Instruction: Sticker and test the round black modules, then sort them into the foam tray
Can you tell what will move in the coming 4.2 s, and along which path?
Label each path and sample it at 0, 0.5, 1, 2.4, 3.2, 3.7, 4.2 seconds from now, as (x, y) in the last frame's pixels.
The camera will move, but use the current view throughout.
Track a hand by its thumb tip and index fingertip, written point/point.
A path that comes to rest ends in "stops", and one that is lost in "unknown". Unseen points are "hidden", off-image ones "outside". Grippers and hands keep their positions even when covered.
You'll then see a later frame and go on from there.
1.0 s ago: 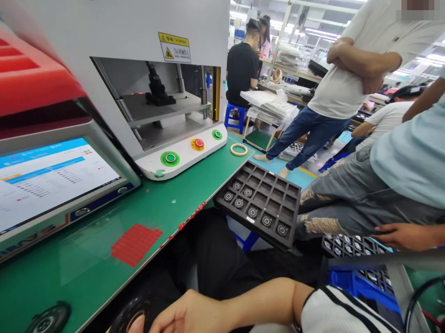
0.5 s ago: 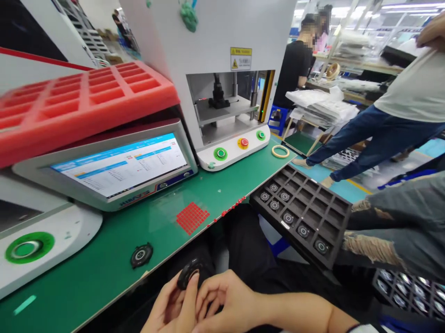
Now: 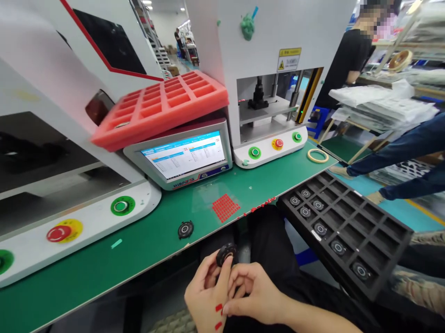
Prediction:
round black module: (226, 254) (226, 258) (226, 259) (230, 255) (294, 231) (336, 218) (334, 216)
round black module: (185, 229) (185, 229) (185, 229) (185, 229) (185, 229) (189, 230) (200, 229)
left hand: (230, 258)/(222, 252) (229, 261)/(221, 255) (229, 260)/(221, 254) (233, 257)/(224, 252) (238, 239)/(235, 239) (194, 238)/(180, 229) (205, 233)/(193, 226)
right hand: outside/(228, 294) outside/(225, 299) outside/(226, 299) (226, 325)/(229, 295) (298, 232)/(296, 224) (331, 213)/(334, 214) (298, 219)/(294, 214)

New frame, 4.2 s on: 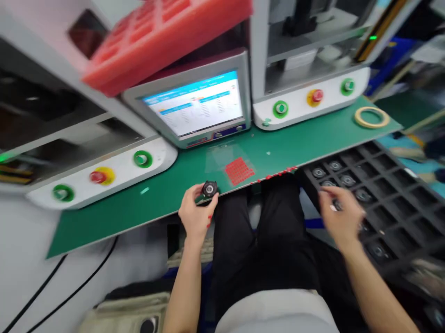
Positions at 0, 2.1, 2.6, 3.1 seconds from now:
round black module: (209, 190) (375, 212) (375, 212) hidden
left hand: (215, 193)/(203, 185) (263, 198)/(261, 194) (265, 194)/(265, 193) (264, 192)/(264, 192)

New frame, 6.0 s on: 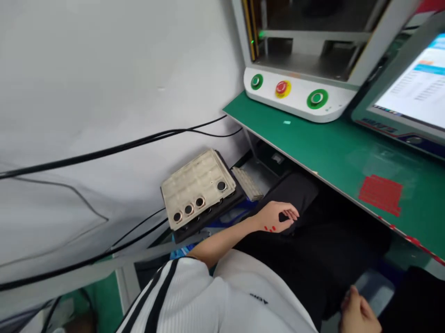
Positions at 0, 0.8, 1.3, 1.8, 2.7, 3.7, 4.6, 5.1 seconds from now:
round black module with rose-gold rim: (200, 202) (200, 202) (199, 202) (216, 189) (373, 207) (359, 263) (345, 278) (352, 260)
left hand: (293, 224)/(300, 220) (216, 200)/(219, 200) (200, 206)/(202, 197) (218, 195)/(212, 180) (362, 213)/(389, 197) (350, 274)/(372, 259) (315, 287)/(354, 278) (333, 271)/(367, 253)

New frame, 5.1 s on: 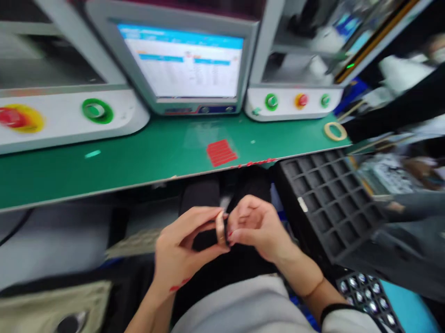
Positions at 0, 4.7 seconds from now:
round black module with rose-gold rim: (223, 229) (227, 218)
left hand: (230, 246)/(224, 213) (200, 300)/(201, 303)
right hand: (230, 242)/(241, 219) (221, 221)/(228, 197)

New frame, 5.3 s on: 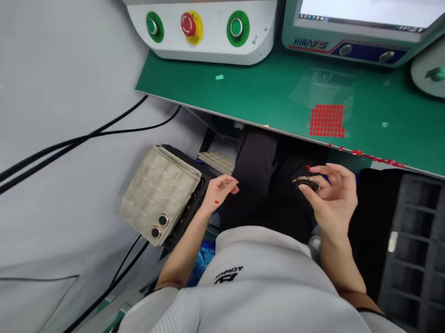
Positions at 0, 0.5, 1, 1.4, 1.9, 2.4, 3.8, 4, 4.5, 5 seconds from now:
round black module with rose-gold rim: (305, 183) (298, 173) (295, 171) (287, 180) (283, 183) (284, 185) (283, 183) (289, 187) (296, 183) (307, 191)
left hand: (238, 179)/(237, 183) (287, 170)/(292, 175) (292, 187)/(304, 157) (287, 200)/(297, 163) (281, 205)/(293, 167) (281, 205)/(294, 168) (289, 187)/(300, 187) (291, 192)/(303, 189) (298, 188)/(311, 187) (308, 196)/(320, 192)
right hand: (299, 185)/(327, 167) (290, 175)/(315, 147) (317, 168)/(346, 155) (296, 181)/(313, 178) (288, 186)/(306, 183) (285, 190)/(304, 182) (285, 182)/(283, 172) (289, 185)/(288, 178) (307, 185)/(297, 170) (307, 187)/(308, 180)

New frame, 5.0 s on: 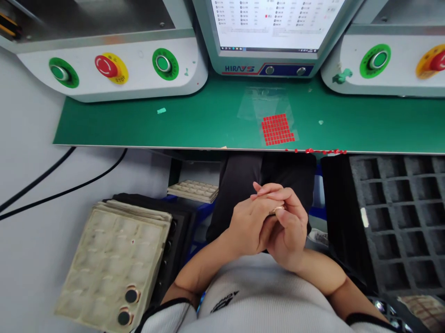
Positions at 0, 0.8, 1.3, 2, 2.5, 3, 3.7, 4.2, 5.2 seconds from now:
round black module with rose-gold rim: (276, 211) (235, 127) stops
round black module with rose-gold rim: (131, 295) (131, 295) (131, 295) (131, 295) (131, 295) (131, 295) (131, 295) (130, 300) (118, 278)
left hand: (278, 217)/(288, 208) (236, 120)/(232, 118) (232, 149)/(248, 146) (241, 157)/(242, 179) (251, 164)/(243, 187) (251, 165)/(244, 190) (226, 169)/(232, 183) (126, 312)/(124, 306) (136, 282)/(108, 276)
right hand: (274, 208)/(272, 203) (275, 172)/(277, 170) (259, 172)/(266, 169) (254, 193)/(264, 192) (254, 200)/(266, 204) (254, 202)/(270, 202) (276, 210)/(295, 224) unknown

